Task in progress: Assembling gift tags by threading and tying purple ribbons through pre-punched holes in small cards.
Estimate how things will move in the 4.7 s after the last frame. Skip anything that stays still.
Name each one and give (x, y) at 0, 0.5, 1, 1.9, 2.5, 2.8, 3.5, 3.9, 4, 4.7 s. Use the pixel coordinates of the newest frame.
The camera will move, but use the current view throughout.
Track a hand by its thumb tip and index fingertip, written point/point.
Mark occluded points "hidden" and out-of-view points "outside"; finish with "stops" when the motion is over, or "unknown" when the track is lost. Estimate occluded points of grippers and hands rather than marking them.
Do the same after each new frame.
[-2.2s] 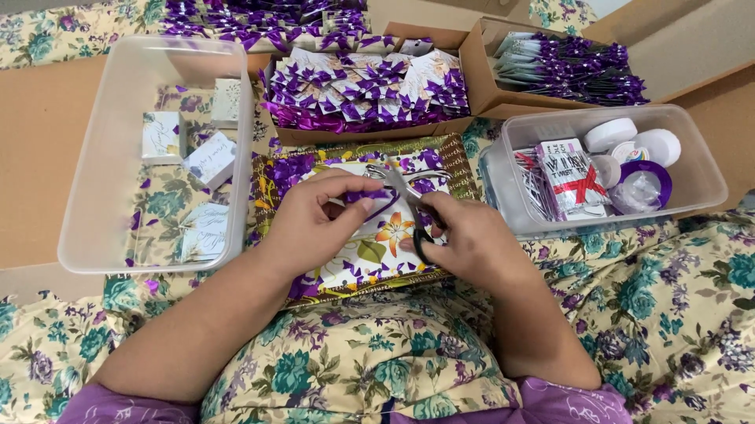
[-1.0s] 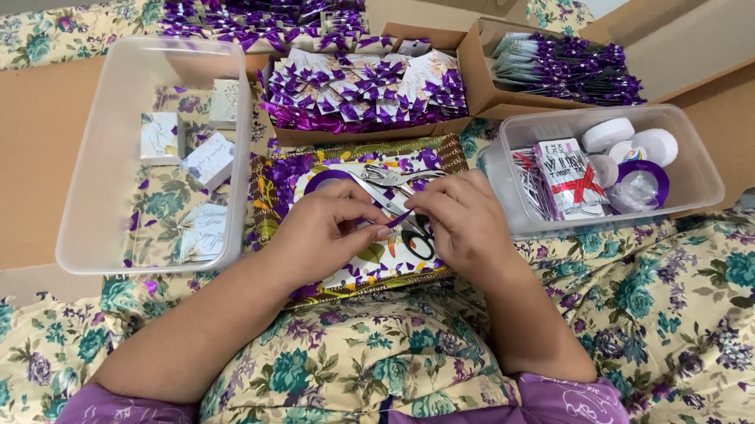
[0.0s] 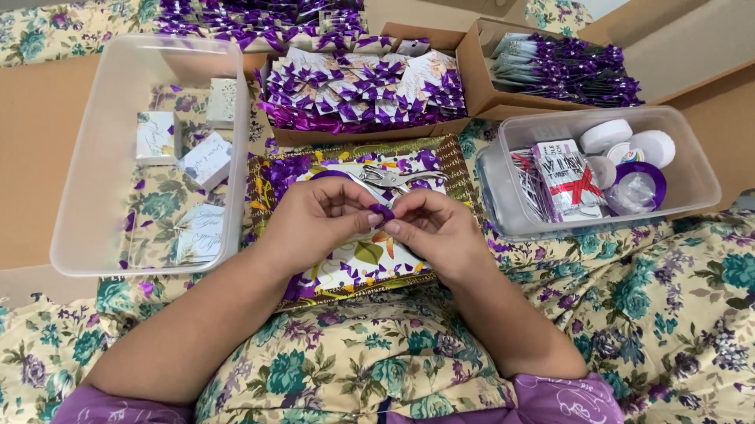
right hand: (390, 232)/(394, 222) (387, 216)/(395, 207) (385, 216)/(388, 199) (389, 218)/(390, 208) (391, 212)/(392, 204) (394, 215)/(392, 206) (496, 171)/(490, 164) (561, 160)/(573, 154) (539, 187)/(554, 177) (559, 173)/(559, 168)

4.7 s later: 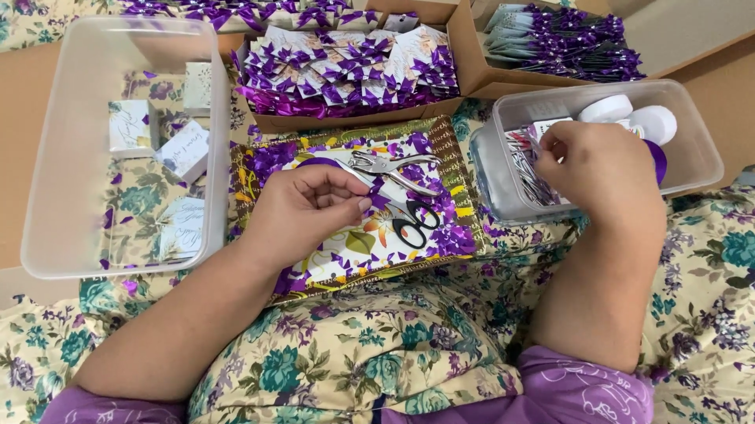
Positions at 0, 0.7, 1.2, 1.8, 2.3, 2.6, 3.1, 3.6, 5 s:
short purple ribbon piece: (376, 197) (378, 198) (379, 199) (374, 201) (374, 207) (376, 210) (371, 209) (372, 209) (350, 201)
silver twist tie: hidden (536, 143) (454, 178) (372, 216) (377, 226) (377, 222) (377, 229) (377, 230) (361, 222)
left hand: (362, 208)/(364, 196) (362, 211)/(366, 198) (361, 213)/(365, 197) (360, 212)/(361, 196) (359, 219)/(364, 204) (362, 222)/(367, 207) (357, 217)/(358, 204) (362, 220)/(363, 206) (351, 207)/(353, 173)
right hand: (549, 156)/(550, 151) (552, 162)/(547, 130) (458, 205)/(460, 166) (376, 220)/(368, 183) (383, 208)/(380, 197) (383, 207)/(375, 187) (388, 214)/(381, 206) (386, 214)/(375, 211) (367, 227)/(361, 240)

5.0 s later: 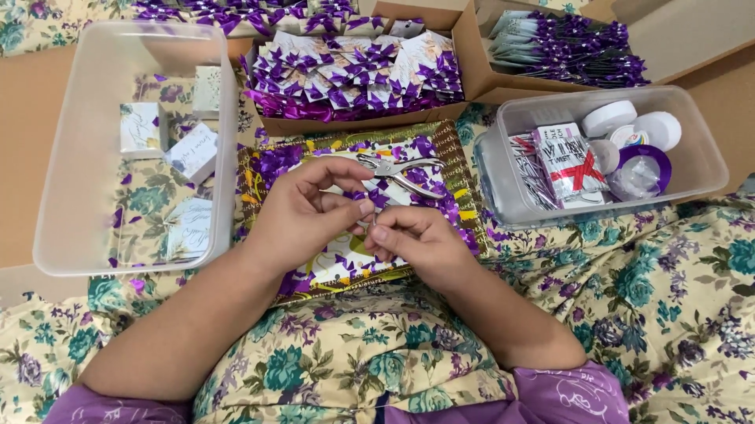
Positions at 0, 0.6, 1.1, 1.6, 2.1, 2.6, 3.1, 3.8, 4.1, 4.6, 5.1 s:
short purple ribbon piece: (361, 203) (359, 194) (355, 190) (378, 205) (379, 210) (376, 211) (385, 207) stops
silver twist tie: (370, 224) (366, 220) (362, 218) (387, 232) (391, 225) (387, 226) (394, 237) (385, 220) (387, 216) (391, 209) hidden
left hand: (361, 208)/(364, 175) (363, 206)/(357, 163) (357, 200)/(348, 160) (375, 221)/(375, 173) (376, 227)/(380, 200) (374, 223)/(377, 209) (372, 216)/(375, 206) (371, 217)/(374, 204) (375, 221)/(378, 207) (367, 209)/(369, 199) (366, 217)/(375, 207)
right hand: (377, 228)/(370, 241) (362, 237)/(368, 259) (363, 237)/(363, 257) (392, 215)/(390, 202) (391, 207)/(386, 198) (391, 207)/(388, 204) (393, 217)/(384, 205) (396, 211)/(395, 201) (392, 209)/(388, 201) (387, 213)/(384, 210) (386, 214)/(389, 208)

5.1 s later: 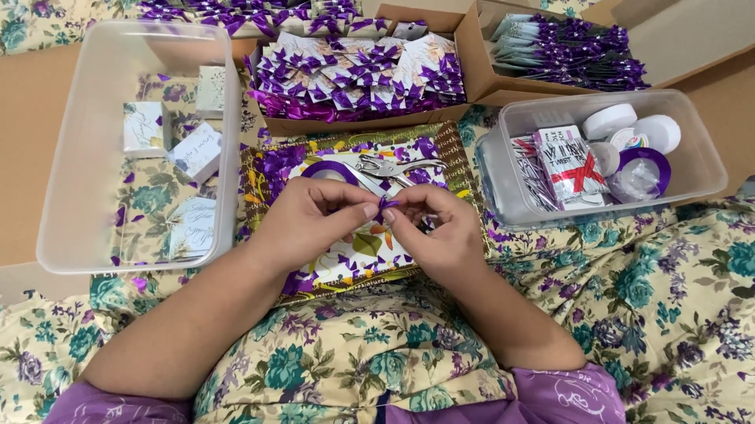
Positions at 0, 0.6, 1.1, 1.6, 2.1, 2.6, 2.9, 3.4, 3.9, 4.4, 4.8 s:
silver twist tie: hidden hidden hidden (382, 217) (379, 218) (384, 224) (381, 221) (375, 217) (379, 223) (384, 230) (388, 235)
left hand: (366, 216)/(375, 207) (370, 217)/(378, 208) (371, 219)/(382, 214) (364, 215)/(378, 213) (363, 211)/(376, 207) (365, 226)/(373, 222) (363, 213)/(370, 203) (363, 209)/(371, 201) (372, 208)/(375, 198) (371, 205)/(375, 198) (379, 230)/(389, 223)
right hand: (386, 213)/(389, 207) (390, 211)/(395, 209) (388, 211)/(393, 213) (390, 215)/(391, 217) (383, 225)/(384, 228) (388, 215)/(386, 211) (397, 209)/(393, 208) (387, 225)/(385, 221) (390, 218)/(392, 209) (387, 211)/(381, 213) (389, 224)/(392, 175)

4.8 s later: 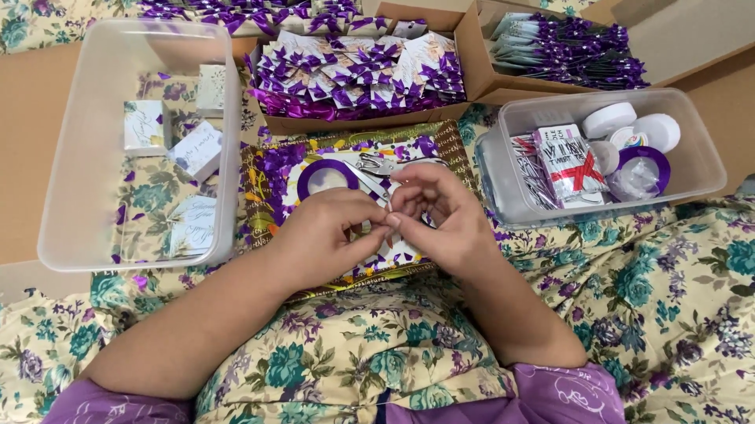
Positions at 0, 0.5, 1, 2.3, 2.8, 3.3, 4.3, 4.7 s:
silver twist tie: (388, 233) (388, 223) hidden (375, 225) (376, 222) hidden hidden hidden
left hand: (380, 229)/(389, 221) (374, 212)/(381, 203) (374, 216)/(379, 206) (370, 216)/(375, 208) (367, 211)/(379, 204) (370, 216)/(380, 207) (374, 218)/(382, 215) (362, 197)/(381, 194)
right hand: (390, 222)/(393, 173) (403, 205)/(387, 197) (400, 216)/(389, 209) (383, 225)/(382, 227) (385, 224)/(387, 229) (382, 224)/(387, 231) (384, 219)/(395, 230) (395, 213)/(389, 230)

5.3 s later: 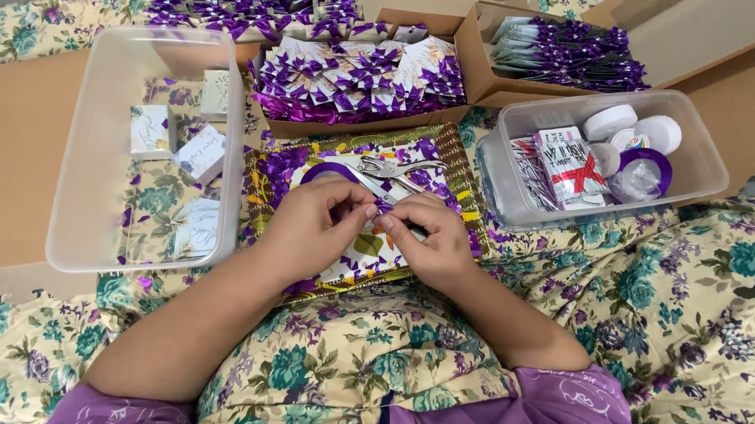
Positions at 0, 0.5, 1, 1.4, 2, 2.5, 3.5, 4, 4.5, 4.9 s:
short purple ribbon piece: (382, 208) (353, 224) stops
silver twist tie: (370, 224) (359, 241) stops
small pale printed card: hidden hidden hidden (201, 219) (203, 153) (383, 178) (356, 164) (366, 176) (365, 176) (336, 167)
metal hole punch: (393, 171) (393, 171) (392, 168) (394, 169) (404, 176) (431, 169) (412, 191) (407, 199) (408, 201) (398, 177)
left hand: (364, 213)/(370, 210) (175, 199)/(170, 183) (189, 236)/(198, 204) (179, 212)/(194, 196) (173, 167)/(174, 141) (370, 199)/(378, 173) (353, 169)/(348, 152) (357, 175)/(354, 158) (357, 178)/(355, 162) (345, 176)/(351, 146)
right hand: (386, 214)/(384, 231) (365, 237)/(371, 235) (409, 197)/(407, 159) (421, 194)/(414, 155) (423, 204)/(428, 168) (430, 189)/(433, 166) (423, 203)/(414, 186) (416, 203)/(416, 195) (408, 202)/(421, 201) (412, 192)/(412, 156)

